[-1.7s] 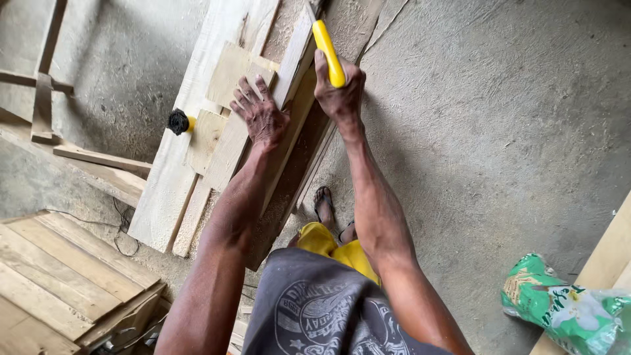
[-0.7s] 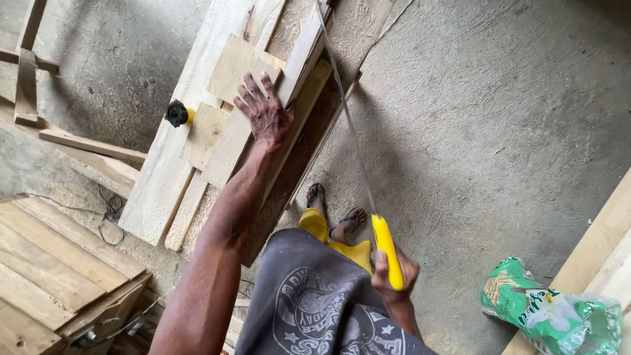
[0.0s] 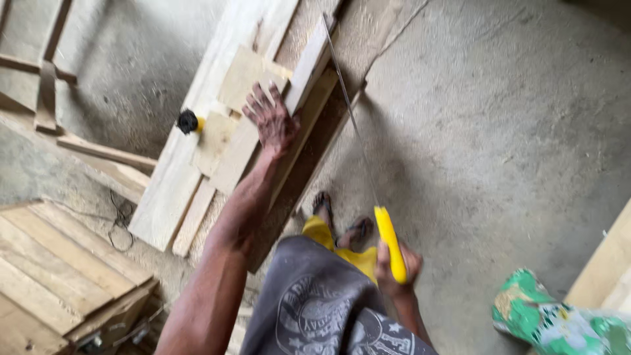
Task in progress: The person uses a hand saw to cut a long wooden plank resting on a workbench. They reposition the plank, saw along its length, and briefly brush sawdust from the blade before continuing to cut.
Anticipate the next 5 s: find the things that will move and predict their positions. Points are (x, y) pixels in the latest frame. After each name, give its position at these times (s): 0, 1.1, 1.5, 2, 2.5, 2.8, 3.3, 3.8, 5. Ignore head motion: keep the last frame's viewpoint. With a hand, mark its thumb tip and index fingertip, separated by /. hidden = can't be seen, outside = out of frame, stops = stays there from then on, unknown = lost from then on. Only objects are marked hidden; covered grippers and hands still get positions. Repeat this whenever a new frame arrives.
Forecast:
hand saw with yellow handle: (365, 163) (366, 153) (343, 50) (358, 138) (370, 176) (341, 36) (359, 122) (370, 177) (365, 167)
right hand: (379, 233)/(377, 225) (372, 208)/(371, 214) (348, 96)/(346, 102) (367, 192)/(370, 197) (380, 262)/(380, 257) (339, 84)/(348, 87) (369, 177)/(369, 184) (384, 259)/(385, 256) (376, 233)/(375, 227)

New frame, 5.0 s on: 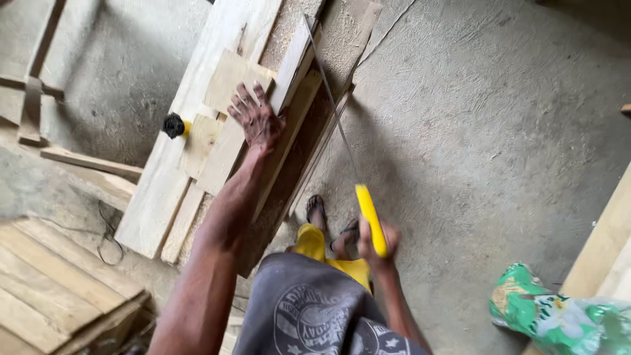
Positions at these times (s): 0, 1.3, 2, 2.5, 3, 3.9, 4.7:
hand saw with yellow handle: (348, 150) (351, 140) (354, 146) (338, 76) (329, 65) (316, 17) (336, 78)
right hand: (363, 216)/(361, 210) (361, 194)/(359, 189) (371, 227)/(370, 222) (344, 138)/(343, 145) (330, 101)/(333, 102) (329, 58)/(331, 67) (344, 117)/(342, 115)

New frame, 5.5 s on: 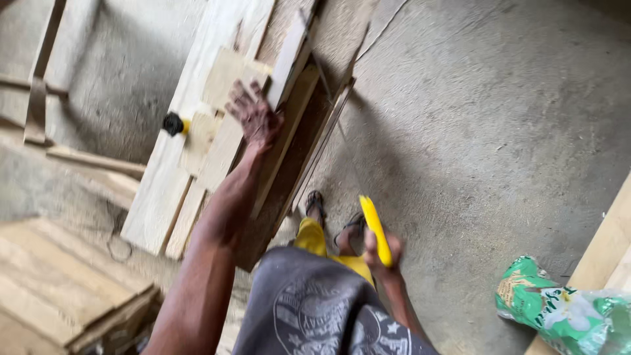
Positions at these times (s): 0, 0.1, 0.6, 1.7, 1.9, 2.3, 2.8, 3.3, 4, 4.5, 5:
hand saw with yellow handle: (348, 153) (355, 151) (346, 129) (315, 37) (336, 120) (328, 51) (358, 153) (343, 143) (355, 168) (331, 72) (323, 43)
right hand: (369, 226)/(370, 227) (373, 232)/(374, 231) (350, 182)/(357, 185) (326, 93)/(329, 93) (350, 178)/(352, 177) (336, 110)/(334, 111) (369, 216)/(370, 217) (360, 208)/(361, 207) (368, 228)/(369, 229) (339, 125)/(340, 132) (328, 95)/(330, 97)

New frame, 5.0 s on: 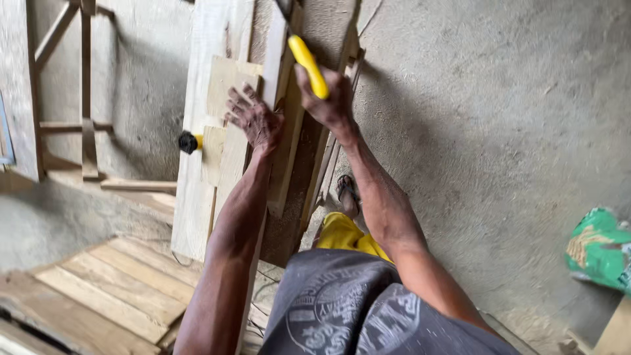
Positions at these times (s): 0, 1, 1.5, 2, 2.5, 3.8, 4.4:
hand saw with yellow handle: (295, 42) (359, 166) (328, 99) (290, 30) (316, 92) outside outside
left hand: (278, 104)/(239, 84) (279, 109)/(240, 91) (280, 104)/(240, 86) (280, 101)/(241, 83) (279, 106)/(239, 85) (284, 111)/(246, 88) outside
right hand: (312, 94)/(316, 95) (363, 196)/(365, 196) (344, 141)/(345, 141) (309, 75)/(312, 76) (358, 150)/(361, 151) outside outside

